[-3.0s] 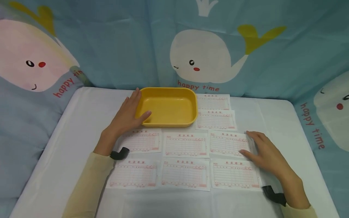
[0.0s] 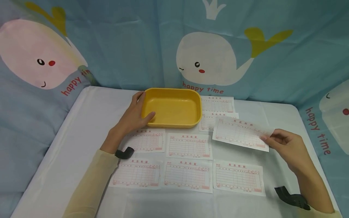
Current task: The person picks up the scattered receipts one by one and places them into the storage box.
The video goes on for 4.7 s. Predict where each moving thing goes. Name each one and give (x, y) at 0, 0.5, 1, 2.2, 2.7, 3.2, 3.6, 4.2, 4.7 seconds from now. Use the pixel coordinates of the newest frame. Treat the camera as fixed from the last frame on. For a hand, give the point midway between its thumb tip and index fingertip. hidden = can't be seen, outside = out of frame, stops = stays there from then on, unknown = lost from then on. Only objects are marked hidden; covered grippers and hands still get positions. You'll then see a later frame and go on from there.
white receipt with red print: (242, 134) (222, 117) (198, 108) (169, 111) stops
right hand: (262, 139) (241, 121) (212, 108) (201, 105) (210, 130) (222, 148) (234, 160) (248, 173) (247, 181)

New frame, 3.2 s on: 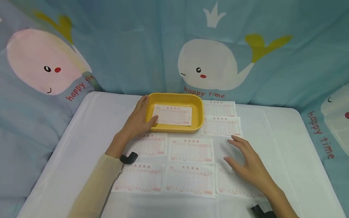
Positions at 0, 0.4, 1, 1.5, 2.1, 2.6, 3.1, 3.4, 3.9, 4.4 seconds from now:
white receipt with red print: (239, 182) (239, 182) (239, 182) (241, 182) (242, 181) (246, 184) (248, 183) (240, 176) (232, 164) (218, 143)
right hand: (224, 151) (236, 163) (250, 177) (250, 185) (254, 186) (257, 185) (260, 180) (256, 179) (250, 168) (235, 148)

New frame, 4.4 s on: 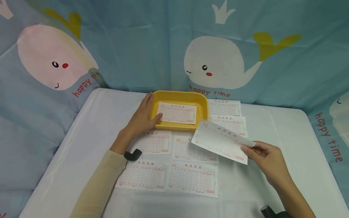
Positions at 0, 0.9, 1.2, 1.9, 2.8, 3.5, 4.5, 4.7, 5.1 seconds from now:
white receipt with red print: (222, 142) (189, 109) (181, 109) (177, 116) stops
right hand: (240, 148) (203, 109) (195, 105) (203, 110) (204, 159) (204, 176) (204, 182) stops

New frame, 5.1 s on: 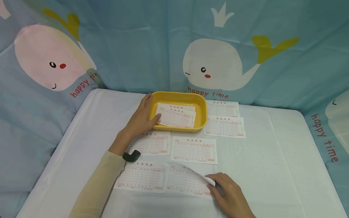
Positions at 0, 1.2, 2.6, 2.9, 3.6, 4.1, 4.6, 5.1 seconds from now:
white receipt with red print: (190, 179) (197, 168) (196, 131) (193, 121) (182, 110) (175, 117) stops
right hand: (205, 184) (214, 171) (214, 131) (210, 121) (196, 106) (191, 99) (191, 103) (199, 114)

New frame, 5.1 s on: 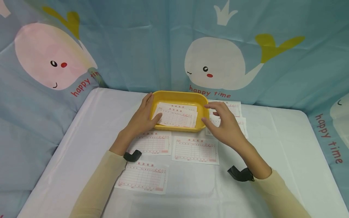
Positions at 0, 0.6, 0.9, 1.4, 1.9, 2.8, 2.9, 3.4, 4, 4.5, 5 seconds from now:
white receipt with red print: (195, 150) (195, 150) (195, 150) (195, 150) (195, 150) (195, 149) (195, 150) (194, 149) (195, 148) (194, 143) (193, 125)
right hand: (201, 114) (205, 131) (205, 141) (204, 148) (205, 149) (208, 149) (208, 150) (208, 152) (211, 148) (212, 142) (210, 125)

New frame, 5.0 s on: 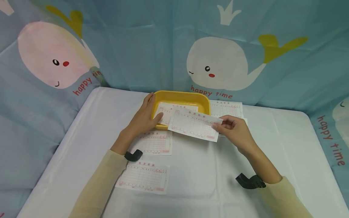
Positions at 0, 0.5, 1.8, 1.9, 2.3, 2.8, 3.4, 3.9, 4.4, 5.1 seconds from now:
white receipt with red print: (194, 125) (191, 109) (177, 111) stops
right hand: (212, 125) (206, 108) (191, 101) (189, 104) (181, 119) (172, 138) (161, 160) (156, 172) (155, 176) (157, 178)

